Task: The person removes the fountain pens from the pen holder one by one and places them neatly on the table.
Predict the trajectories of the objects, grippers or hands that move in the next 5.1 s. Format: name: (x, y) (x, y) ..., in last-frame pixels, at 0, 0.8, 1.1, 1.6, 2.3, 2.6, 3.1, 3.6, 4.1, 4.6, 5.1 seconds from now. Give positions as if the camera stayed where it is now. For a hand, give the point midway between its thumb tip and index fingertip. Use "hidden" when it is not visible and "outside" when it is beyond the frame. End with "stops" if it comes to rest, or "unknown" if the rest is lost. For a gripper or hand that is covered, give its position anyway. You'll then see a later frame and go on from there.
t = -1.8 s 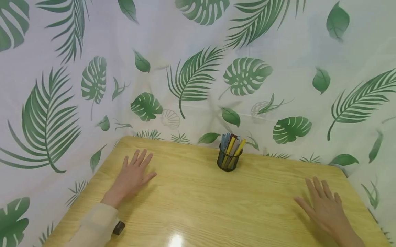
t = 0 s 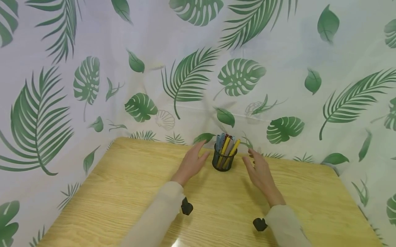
black mesh pen holder: (223, 160) (223, 160) (224, 161) (222, 163) (220, 170) (218, 174) (213, 181) (207, 188) (202, 193) (193, 199) (186, 202)
yellow fountain pen: (231, 154) (231, 154) (231, 154) (231, 156) (230, 163) (227, 166) (221, 174) (216, 180) (211, 184) (202, 190) (194, 193)
grayish-pink fountain pen: (228, 150) (228, 150) (228, 150) (227, 153) (225, 161) (223, 164) (217, 172) (211, 178) (206, 182) (197, 188) (190, 190)
left hand: (213, 143) (220, 143) (223, 144) (222, 145) (220, 152) (218, 155) (214, 160) (208, 166) (202, 171) (194, 176) (187, 179)
right hand: (248, 150) (239, 146) (237, 146) (237, 147) (234, 154) (233, 157) (228, 162) (222, 168) (217, 171) (209, 176) (202, 178)

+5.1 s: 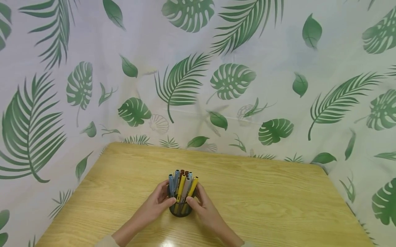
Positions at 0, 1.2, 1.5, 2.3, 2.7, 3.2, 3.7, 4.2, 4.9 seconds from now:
yellow fountain pen: (189, 195) (187, 194) (187, 195) (192, 187) (200, 181) (212, 175) (228, 174) (237, 178) (228, 190)
light blue fountain pen: (190, 176) (182, 181) stops
right hand: (196, 181) (194, 179) (195, 178) (202, 172) (211, 167) (224, 162) (239, 161) (246, 165) (236, 175)

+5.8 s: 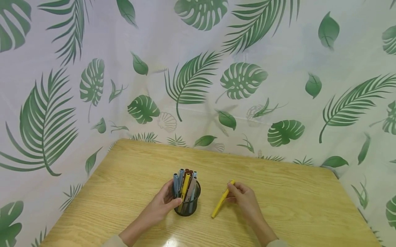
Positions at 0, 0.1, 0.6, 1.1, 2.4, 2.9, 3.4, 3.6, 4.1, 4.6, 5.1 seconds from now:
yellow fountain pen: (223, 199) (222, 201) (218, 204) (218, 206) (215, 208) stops
light blue fountain pen: (194, 189) (194, 189) (194, 189) (194, 189) (194, 189) (194, 189) (194, 189) (194, 189) (198, 189) (203, 186) (212, 181)
right hand: (231, 181) (230, 181) (225, 182) (222, 184) (221, 184) (212, 179) (204, 176) (202, 175) (199, 174) (205, 171) (219, 166)

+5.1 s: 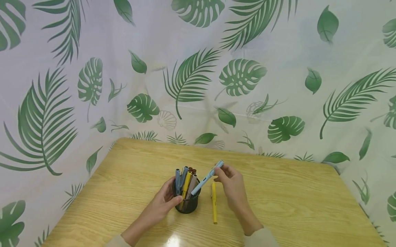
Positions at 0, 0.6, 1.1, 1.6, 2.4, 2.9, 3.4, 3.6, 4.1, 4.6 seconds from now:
light blue fountain pen: (207, 178) (216, 173) (235, 173) (256, 179) (251, 188) (240, 193) (234, 198) (231, 199) (226, 201) (223, 204)
right hand: (219, 164) (229, 162) (247, 162) (264, 166) (257, 172) (247, 175) (241, 178) (238, 179) (232, 182) (230, 184)

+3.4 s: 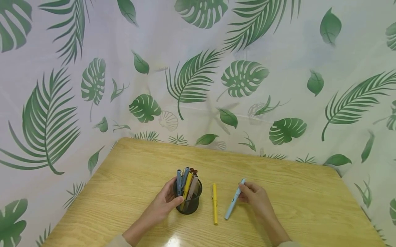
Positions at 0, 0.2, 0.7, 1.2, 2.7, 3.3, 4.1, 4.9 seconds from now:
light blue fountain pen: (235, 199) (232, 200) (226, 202) (224, 205) (220, 208) stops
grayish-pink fountain pen: (192, 189) (192, 189) (192, 189) (192, 189) (192, 189) (192, 189) (192, 190) (204, 182)
right hand: (242, 179) (239, 180) (233, 183) (231, 185) (218, 180) (205, 177) (200, 176) (217, 167)

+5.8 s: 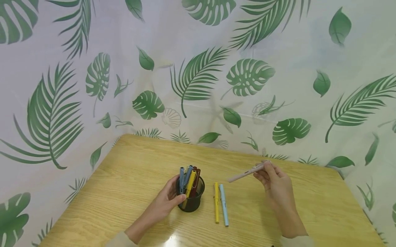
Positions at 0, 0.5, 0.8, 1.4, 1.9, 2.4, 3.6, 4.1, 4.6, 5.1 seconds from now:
grayish-pink fountain pen: (247, 172) (263, 177) (265, 182) (262, 192) (254, 199) (249, 204) (237, 207) (234, 206) stops
right hand: (263, 158) (276, 161) (277, 166) (271, 175) (262, 181) (257, 184) (246, 185) (242, 183) (239, 182) (238, 184)

